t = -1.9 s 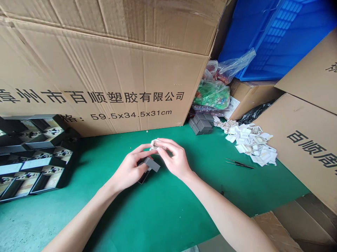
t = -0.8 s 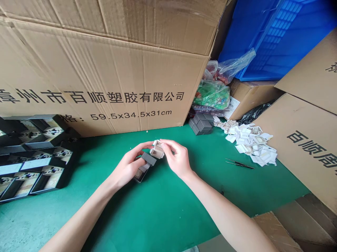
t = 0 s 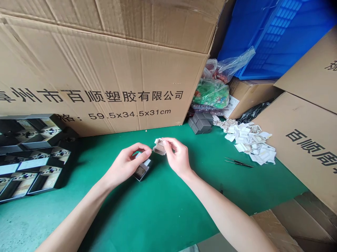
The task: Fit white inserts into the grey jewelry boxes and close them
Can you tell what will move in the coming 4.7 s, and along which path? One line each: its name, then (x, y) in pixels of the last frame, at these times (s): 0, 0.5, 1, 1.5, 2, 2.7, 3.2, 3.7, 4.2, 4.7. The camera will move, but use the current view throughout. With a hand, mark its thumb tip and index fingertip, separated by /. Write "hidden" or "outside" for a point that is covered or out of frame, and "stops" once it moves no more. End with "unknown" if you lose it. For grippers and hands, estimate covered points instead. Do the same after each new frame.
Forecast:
small grey hinged jewelry box: (142, 169) (137, 187) stops
white folded insert: (160, 147) (158, 147) (154, 149) (154, 151) (150, 151) (148, 151) (149, 152) stops
left hand: (152, 152)/(151, 155) (140, 141)/(144, 151) (144, 149)/(146, 146) (147, 155)/(150, 149) (151, 157)/(153, 154) (151, 155)/(154, 149) (152, 158)/(155, 151) stops
right hand: (166, 142)/(161, 140) (163, 144)/(160, 141) (161, 147)/(158, 146) (162, 145)/(160, 145) (157, 150)/(155, 149) (155, 152)/(151, 151) (158, 149)/(158, 146) (155, 151)/(153, 148) (154, 150)/(153, 150) (155, 151)/(151, 147)

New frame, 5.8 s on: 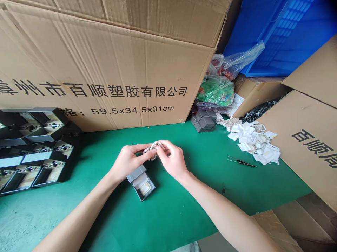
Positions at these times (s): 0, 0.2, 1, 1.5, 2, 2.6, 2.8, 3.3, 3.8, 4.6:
left hand: (155, 153)/(157, 148) (156, 153)/(159, 148) (158, 152)/(158, 141) (158, 153)/(159, 142) (158, 152)/(159, 143) (157, 151)/(157, 144) (156, 150)/(158, 145) (153, 145)/(156, 142) (153, 147)/(157, 142) (155, 151)/(159, 146)
right hand: (158, 147)/(155, 145) (159, 146)/(154, 145) (161, 145)/(162, 145) (160, 146)/(162, 149) (160, 146)/(163, 150) (160, 147)/(159, 148) (159, 147)/(159, 149) (158, 147)/(155, 144) (160, 146)/(154, 145) (158, 147)/(159, 148)

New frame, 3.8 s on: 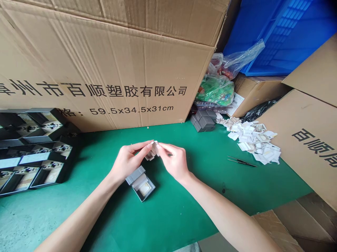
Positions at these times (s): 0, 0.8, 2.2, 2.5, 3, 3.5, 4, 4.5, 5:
left hand: (152, 147)/(156, 143) (154, 151)/(159, 146) (155, 151)/(159, 152) (155, 151)/(158, 148) (149, 145)/(152, 145) (149, 144)/(150, 143) (150, 146)/(152, 146) (148, 144)/(149, 145) (148, 142)/(150, 142)
right hand: (160, 147)/(153, 145) (158, 147)/(159, 148) (157, 148)/(157, 151) (158, 148)/(160, 152) (157, 148)/(154, 141) (156, 147)/(159, 156) (158, 147)/(163, 157) stops

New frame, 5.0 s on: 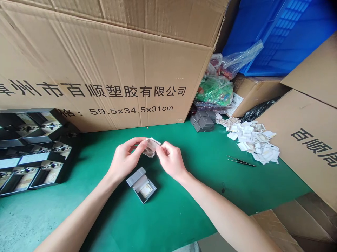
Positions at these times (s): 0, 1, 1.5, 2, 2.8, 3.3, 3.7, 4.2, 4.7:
white folded insert: (151, 148) (151, 145) (152, 147) (154, 150) (155, 151) (155, 152) (154, 153) (154, 154) (155, 151)
left hand: (148, 142)/(150, 142) (149, 145)/(150, 139) (151, 147)/(152, 141) (154, 150)/(157, 145) (154, 149)/(157, 145) (154, 151)/(158, 145) (153, 152)/(157, 147) (153, 151)/(157, 147) (158, 163)/(161, 145)
right hand: (158, 147)/(163, 156) (155, 147)/(159, 156) (163, 138)/(160, 144) (157, 149)/(156, 147) (155, 151)/(153, 148) (154, 155)/(153, 145) (155, 155)/(157, 148) (155, 155)/(154, 144) (157, 150)/(153, 143)

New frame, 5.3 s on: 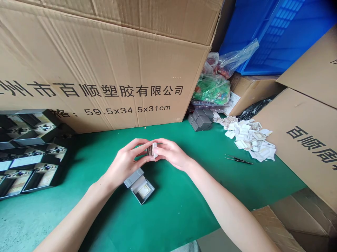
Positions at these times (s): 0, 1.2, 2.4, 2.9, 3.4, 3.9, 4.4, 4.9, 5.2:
small grey hinged jewelry box: (140, 186) (140, 186) (140, 186) (140, 186) (140, 186) (140, 186) (140, 186) (131, 151) (134, 152)
white folded insert: (152, 150) (154, 151) (156, 151) (156, 152) (156, 152) (156, 149) (157, 146) (157, 145) (145, 157)
left hand: (155, 159)/(156, 145) (154, 156)/(155, 147) (155, 156)/(156, 147) (154, 155)/(157, 147) (153, 155)/(157, 146) (147, 149)/(150, 144) (132, 197)/(153, 167) (132, 146)/(138, 137) (137, 142)/(142, 135)
right hand: (154, 150)/(150, 144) (154, 149)/(153, 144) (154, 150)/(153, 145) (154, 150)/(153, 145) (154, 149)/(153, 145) (154, 147)/(156, 145) (156, 143)/(158, 142) (154, 149)/(155, 144) (146, 164)/(142, 161)

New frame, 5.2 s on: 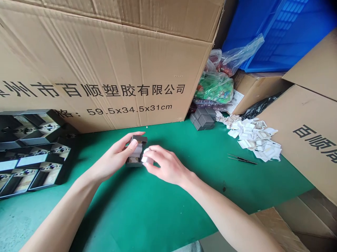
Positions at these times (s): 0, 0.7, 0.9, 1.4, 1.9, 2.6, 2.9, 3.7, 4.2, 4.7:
small grey hinged jewelry box: (136, 151) (150, 147) (152, 146) (154, 148) (154, 148) (153, 148) (153, 149) (157, 146) stops
white folded insert: (146, 157) (153, 155) (153, 156) (152, 156) (156, 152) (155, 154) (155, 154) (156, 151) (155, 153) (155, 149)
left hand: (139, 141)/(144, 134) (145, 144)/(147, 139) (149, 144)/(150, 140) (150, 144)/(152, 141) (153, 158)/(156, 143) (152, 159)/(156, 147) (152, 158)/(155, 149) (155, 152)/(154, 137) (155, 148)/(152, 135) (152, 147)/(153, 138)
right hand: (148, 164)/(144, 160) (153, 157)/(149, 156) (152, 159)/(147, 157) (152, 159)/(149, 154) (154, 159)/(154, 151) (155, 159)/(153, 151) (155, 158)/(152, 151) (155, 156)/(155, 147) (153, 157)/(151, 149) (154, 155)/(150, 146)

